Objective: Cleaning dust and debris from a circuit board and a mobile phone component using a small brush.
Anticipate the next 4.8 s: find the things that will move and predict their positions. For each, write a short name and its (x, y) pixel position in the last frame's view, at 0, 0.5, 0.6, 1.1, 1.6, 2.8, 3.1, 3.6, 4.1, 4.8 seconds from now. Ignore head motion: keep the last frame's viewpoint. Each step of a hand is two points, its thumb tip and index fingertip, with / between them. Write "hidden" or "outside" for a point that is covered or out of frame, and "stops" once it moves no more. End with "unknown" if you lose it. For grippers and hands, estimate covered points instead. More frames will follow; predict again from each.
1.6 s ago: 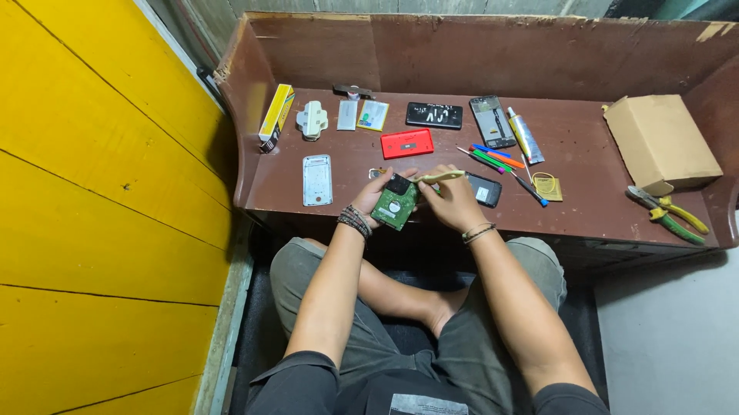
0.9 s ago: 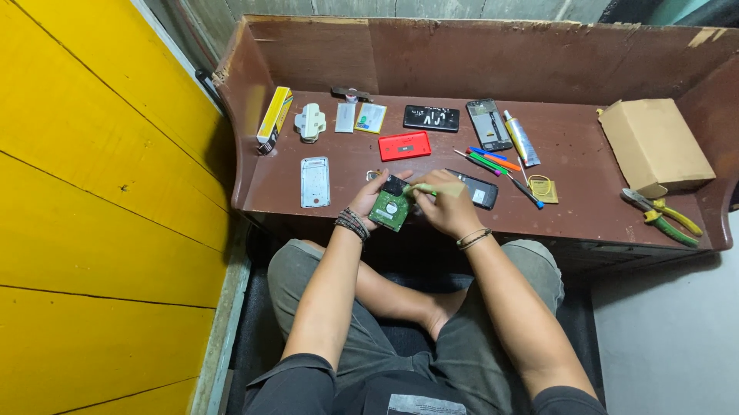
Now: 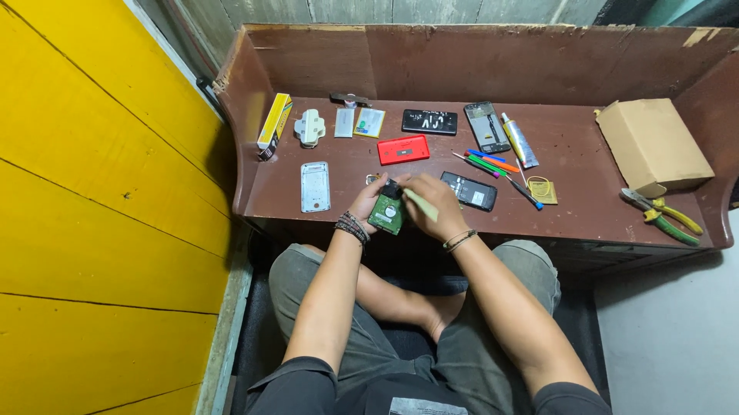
small pale green brush: (418, 203) (427, 188) (419, 191) (428, 184) (434, 180) (430, 184) (430, 185) (447, 170) (432, 186) (446, 179)
right hand: (405, 196)/(400, 189) (411, 183)/(404, 178) (405, 191)/(398, 185) (410, 181)/(405, 172) (417, 183)/(411, 177) (413, 185)/(406, 180) (408, 185)/(399, 177) (421, 177)/(416, 168) (413, 191)/(405, 186) (422, 188)/(415, 180)

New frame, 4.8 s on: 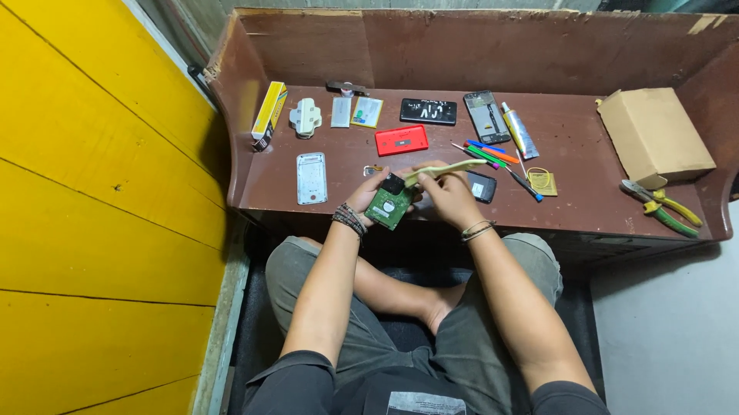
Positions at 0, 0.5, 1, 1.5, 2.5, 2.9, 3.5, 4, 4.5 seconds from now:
small pale green brush: (445, 169) (427, 181) (442, 175) (443, 171) (441, 170) (431, 179) (432, 179) (448, 171) (435, 173)

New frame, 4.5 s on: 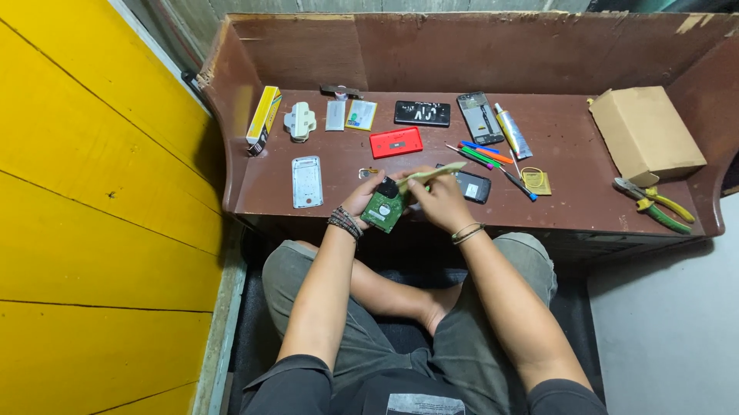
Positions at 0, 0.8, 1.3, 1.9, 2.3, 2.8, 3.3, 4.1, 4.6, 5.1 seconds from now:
laptop hard drive with green circuit board: (385, 205) (387, 205) (388, 204) (392, 204) (397, 199) (401, 215) (413, 219) (416, 222) (416, 224) (409, 220)
small pale green brush: (431, 174) (426, 182) (433, 163) (441, 163) (453, 167) (457, 179) (465, 189) (481, 189) (470, 186) (467, 180)
left hand: (385, 169)/(406, 171) (385, 170)/(404, 172) (388, 169)/(407, 172) (392, 177)/(401, 172) (421, 219)/(406, 163) (432, 218)/(409, 178) (442, 222)/(422, 186) (433, 238)/(415, 194) (432, 238)/(414, 196) (426, 233)/(406, 192)
right hand: (411, 183)/(405, 179) (411, 187)/(405, 181) (407, 170)/(401, 160) (414, 172)/(410, 175) (425, 176)/(418, 170) (435, 197)/(427, 189) (438, 199)/(430, 192) (457, 188)/(447, 183) (445, 188)/(437, 186) (442, 185)/(436, 182)

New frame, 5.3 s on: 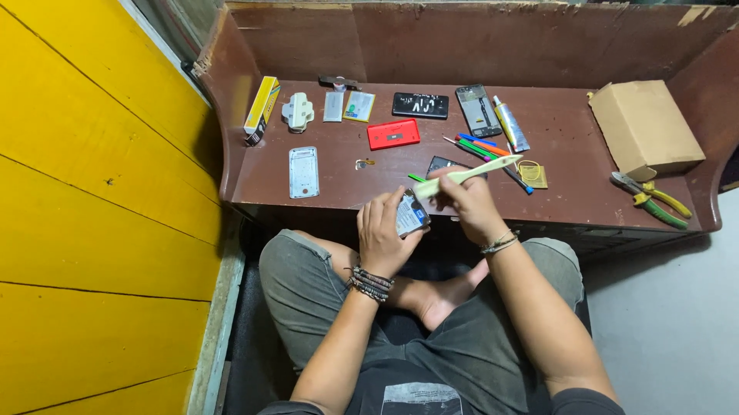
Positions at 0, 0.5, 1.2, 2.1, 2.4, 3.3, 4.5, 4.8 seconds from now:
laptop hard drive with green circuit board: (405, 217) (405, 216) (407, 221) (395, 217) (390, 217) (392, 213) (392, 221) (397, 224)
small pale green brush: (465, 174) (459, 177) (479, 167) (463, 172) (463, 171) (448, 178) stops
left hand: (422, 231)/(404, 187) (424, 230)/(400, 186) (426, 236)/(406, 191) (422, 229)/(390, 192) (418, 225)/(382, 190) (419, 226)/(384, 188) (391, 198)/(384, 201) (398, 200)/(390, 201)
right hand: (440, 177)/(431, 173) (431, 184)/(423, 182) (452, 167)/(444, 166) (437, 179)/(430, 178) (438, 178)/(433, 177) (424, 188)/(418, 190) (428, 181)/(423, 178) (427, 187)/(419, 184)

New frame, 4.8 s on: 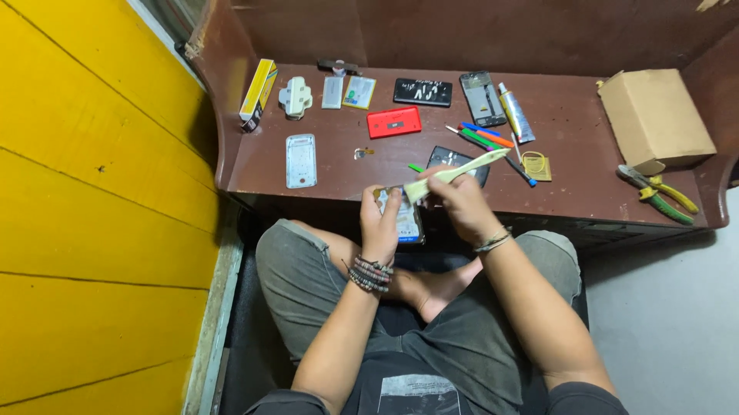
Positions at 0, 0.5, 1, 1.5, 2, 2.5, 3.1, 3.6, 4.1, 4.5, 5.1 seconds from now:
laptop hard drive with green circuit board: (400, 216) (393, 214) (388, 208) (387, 211) (389, 207) stops
small pale green brush: (457, 171) (453, 172) (459, 171) (442, 177) (455, 170) (458, 171) (455, 170) (462, 167) (443, 179) (440, 181) (456, 169)
left hand: (401, 191)/(392, 192) (388, 187)/(386, 191) (386, 193)/(376, 186) (382, 196)/(377, 189) (387, 197)/(376, 188) (386, 198)/(375, 187) (380, 199)/(371, 188) (376, 198)/(366, 188) (382, 199)/(372, 188) (380, 200)/(370, 188) (377, 202)/(367, 189)
right hand: (431, 178)/(423, 175) (423, 182)/(419, 177) (433, 178)/(424, 177) (412, 197)/(407, 188) (428, 179)/(422, 164) (433, 178)/(424, 170) (429, 184)/(421, 175) (437, 173)/(430, 166) (418, 192)/(411, 186) (416, 196)/(408, 192) (432, 180)/(424, 174)

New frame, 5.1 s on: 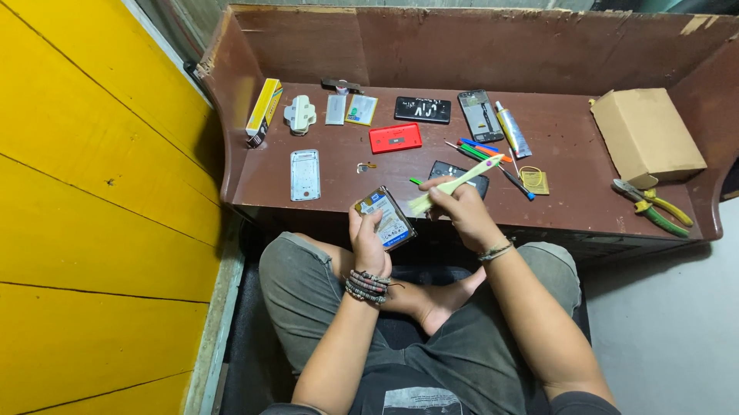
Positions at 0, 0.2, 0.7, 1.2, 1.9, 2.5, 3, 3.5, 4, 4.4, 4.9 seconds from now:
laptop hard drive with green circuit board: (385, 219) (387, 220) (382, 219) (384, 219) (381, 220) (383, 218) (384, 214) (387, 214) (389, 206) (399, 206) (406, 203)
small pale green brush: (456, 182) (441, 192) (450, 184) (457, 183) (457, 184) (440, 195) (454, 186) (467, 183) (480, 186) (493, 179) (477, 183)
left hand: (378, 214)/(369, 202) (380, 215)/(370, 203) (376, 216)/(367, 202) (376, 214)/(367, 200) (372, 214)/(366, 199) (374, 213)/(367, 200) (376, 210)/(369, 197) (379, 208)/(372, 195) (378, 206)/(371, 194) (390, 207)/(382, 194) (398, 208)/(389, 199)
right hand: (432, 192)/(425, 187) (416, 208)/(409, 204) (426, 195)/(418, 189) (432, 192)/(423, 187) (431, 194)/(423, 188) (416, 211)/(408, 205) (428, 199)/(422, 191) (439, 192)/(432, 185) (452, 188)/(442, 182) (467, 176)/(458, 171) (447, 186)/(442, 181)

